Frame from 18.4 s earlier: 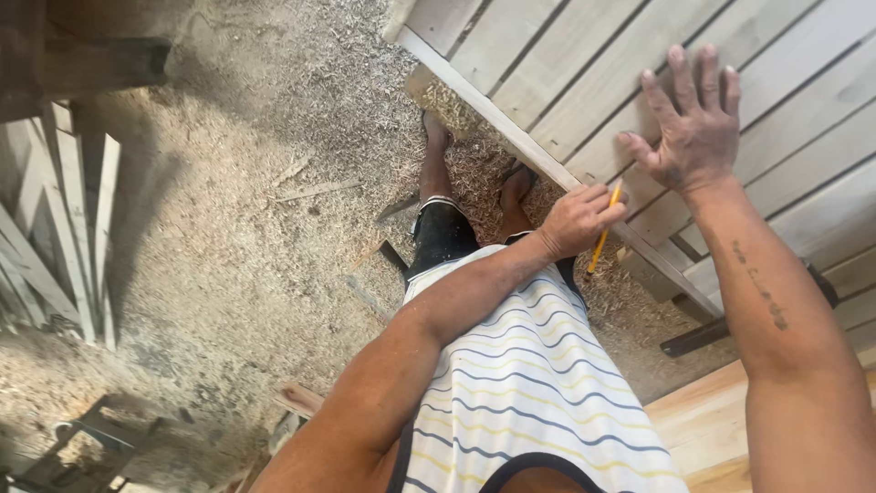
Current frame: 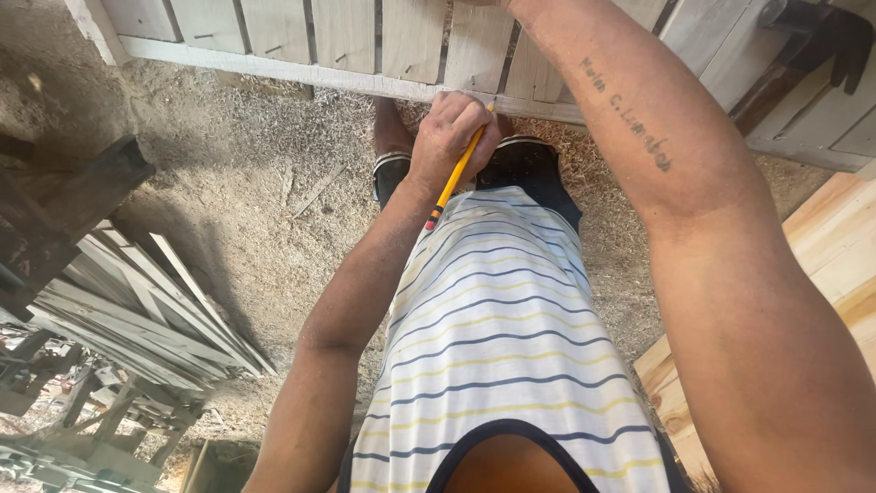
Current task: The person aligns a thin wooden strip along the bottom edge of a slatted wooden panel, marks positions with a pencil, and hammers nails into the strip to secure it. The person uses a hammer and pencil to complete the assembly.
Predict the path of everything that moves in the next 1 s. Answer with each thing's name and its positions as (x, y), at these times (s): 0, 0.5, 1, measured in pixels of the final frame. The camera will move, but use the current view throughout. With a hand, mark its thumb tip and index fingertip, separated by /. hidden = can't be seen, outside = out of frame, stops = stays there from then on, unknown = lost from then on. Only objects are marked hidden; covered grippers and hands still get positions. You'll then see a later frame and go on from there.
yellow pencil: (457, 171) (521, 152) hidden
left hand: (490, 122)/(482, 121) (606, 95)/(611, 79) outside

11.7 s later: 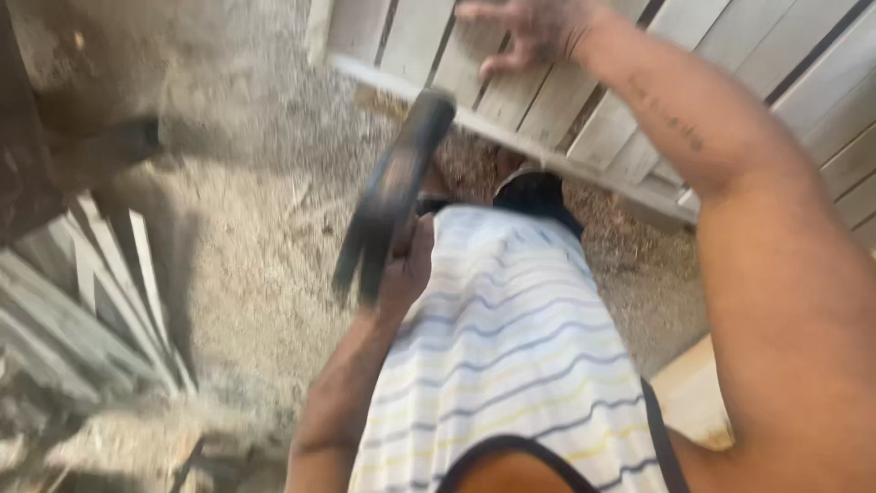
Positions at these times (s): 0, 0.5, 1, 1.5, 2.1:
claw hammer: (397, 199) (422, 152) (426, 137) (373, 205) (391, 252)
left hand: (432, 197)/(421, 182) (421, 188)/(409, 188) (435, 176)/(421, 173) (385, 220)/(377, 226) (407, 267)/(408, 278)

